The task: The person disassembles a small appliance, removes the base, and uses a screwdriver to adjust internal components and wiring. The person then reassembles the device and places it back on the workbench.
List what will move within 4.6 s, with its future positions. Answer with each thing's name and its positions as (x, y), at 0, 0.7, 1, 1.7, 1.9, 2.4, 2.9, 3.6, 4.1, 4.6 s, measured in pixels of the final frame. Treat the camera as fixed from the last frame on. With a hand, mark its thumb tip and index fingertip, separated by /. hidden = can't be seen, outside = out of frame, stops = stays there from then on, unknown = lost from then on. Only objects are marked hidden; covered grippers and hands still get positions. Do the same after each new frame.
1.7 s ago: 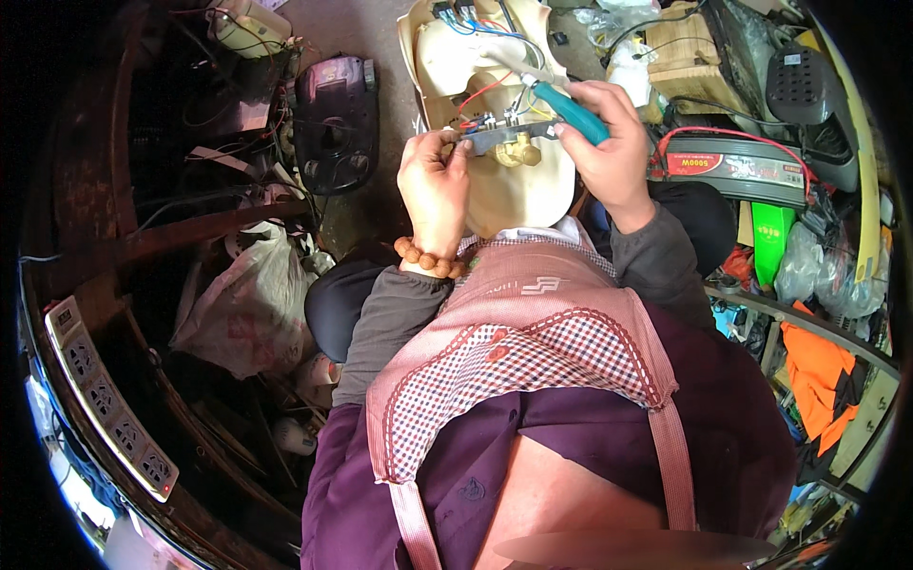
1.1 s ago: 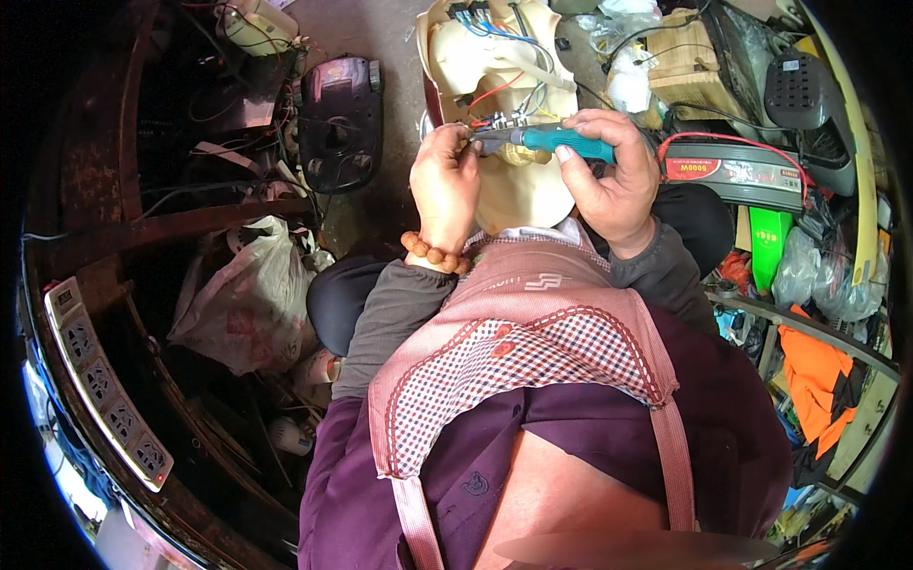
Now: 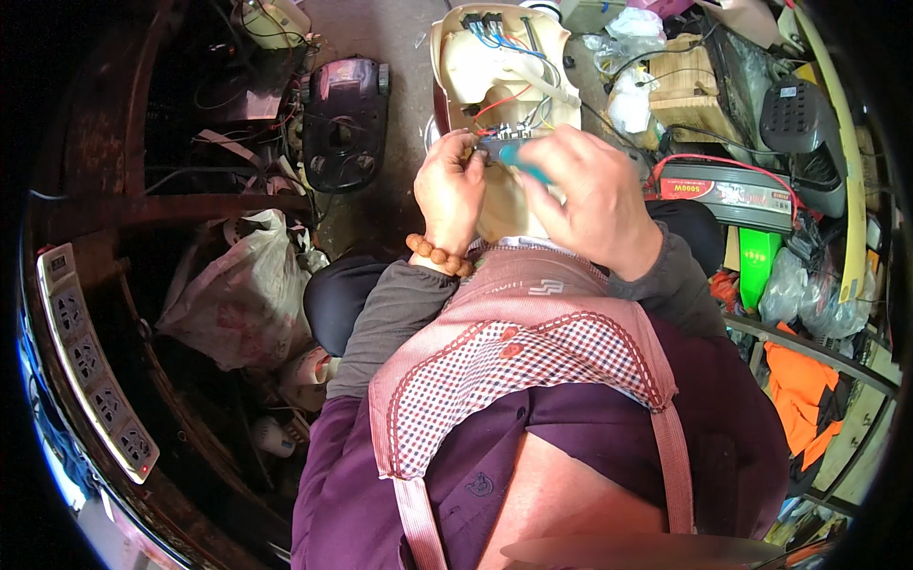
red and cream appliance housing: (505, 108) (505, 108) (504, 106) (507, 118) (498, 119) (482, 115) (480, 103) (473, 115) (497, 115) (494, 119)
teal-handled screwdriver: (522, 161) (527, 150) (520, 148) (591, 163) (557, 175) (508, 167) (523, 175) (53, 418) hidden hidden
metal bracket and valve assembly: (504, 141) (501, 137) (498, 137) (528, 147) (521, 146) (504, 145) (538, 150) stops
left hand: (478, 155)/(474, 141) (480, 154)/(474, 142) (478, 154)/(473, 141) (469, 145)/(455, 142) (452, 143)/(441, 144) (430, 156)/(422, 159) (523, 157)/(518, 159) unknown
right hand: (515, 187)/(522, 139) (521, 172)/(527, 131) (523, 174)/(526, 136) (604, 184)/(608, 171) (561, 195)/(568, 171) (517, 195)/(530, 170) (515, 192)/(521, 158) (512, 197)/(529, 157) (528, 201)/(550, 162) (547, 198)/(570, 149)

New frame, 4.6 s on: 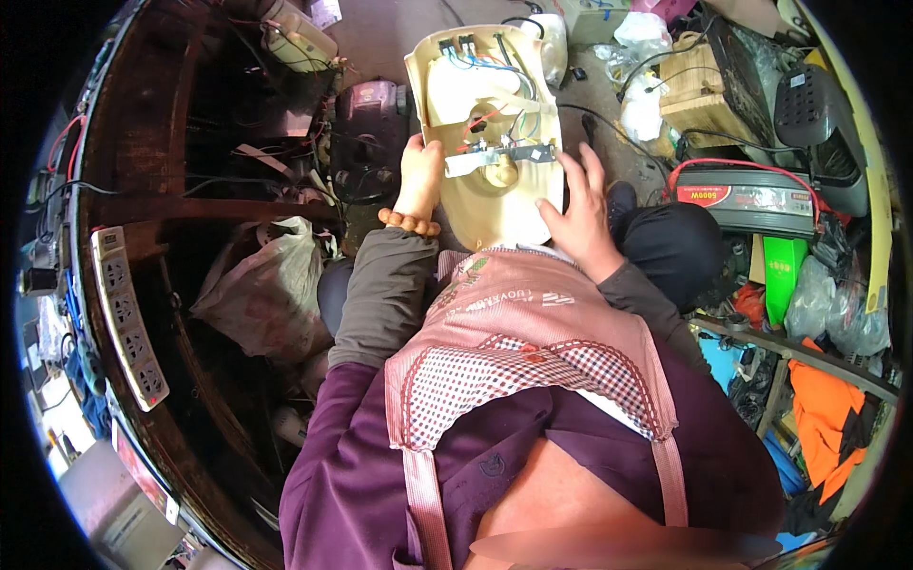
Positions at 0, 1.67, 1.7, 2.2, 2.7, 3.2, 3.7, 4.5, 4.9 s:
red and cream appliance housing: (489, 133) (510, 110) (503, 107) (537, 135) (457, 136) (382, 149) (371, 151) (373, 144) (419, 112)
metal bracket and valve assembly: (499, 157) (502, 191) (501, 192) (564, 207) (517, 220) (436, 234) (420, 229) (446, 196) (459, 155)
left hand: (438, 144)/(438, 136) (447, 138)/(474, 134) (441, 133)/(470, 127) (457, 92)/(486, 91) (345, 46)/(382, 42) (291, 118)/(312, 119) (281, 120)/(301, 119) (302, 118)/(322, 115) (357, 84)/(381, 84)
right hand: (539, 205)/(559, 156) (528, 208)/(492, 173) (528, 210)/(491, 178) (549, 230)/(557, 174) (519, 232)/(487, 189) (461, 260)/(440, 230) (452, 258)/(421, 234) (467, 215)/(436, 182) (466, 188)/(451, 166)

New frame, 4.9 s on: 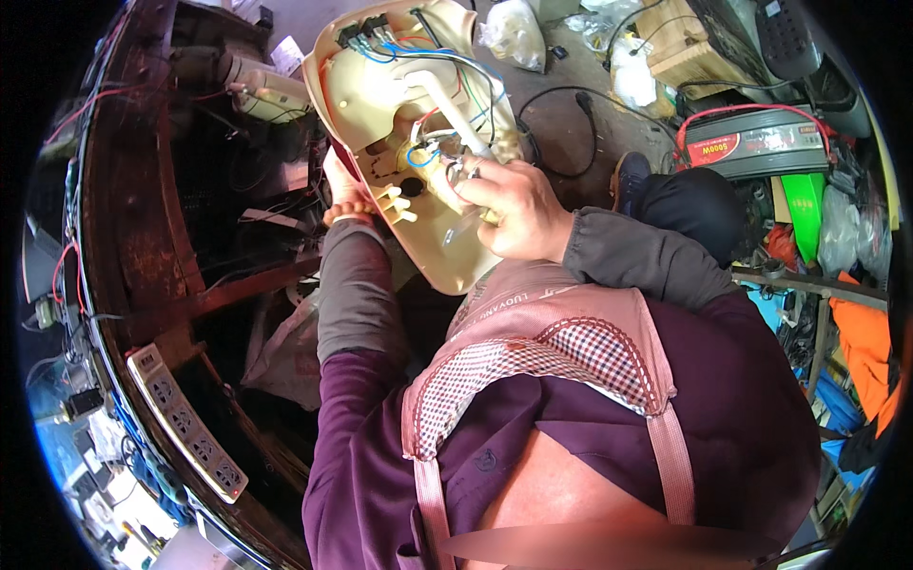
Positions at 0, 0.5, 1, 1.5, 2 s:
red and cream appliance housing: (417, 142) (464, 132) (465, 149) (461, 154) (460, 157)
metal bracket and valve assembly: (471, 185) (486, 184) (494, 192) stops
left hand: (345, 126)/(369, 119) (389, 136)/(420, 131) (417, 155)/(420, 160) (422, 182)/(430, 188) (427, 179)/(427, 185)
right hand: (486, 214)/(465, 197) (505, 202)/(484, 190) (502, 223)/(496, 222) (507, 224)/(496, 219) (507, 221)/(501, 212)

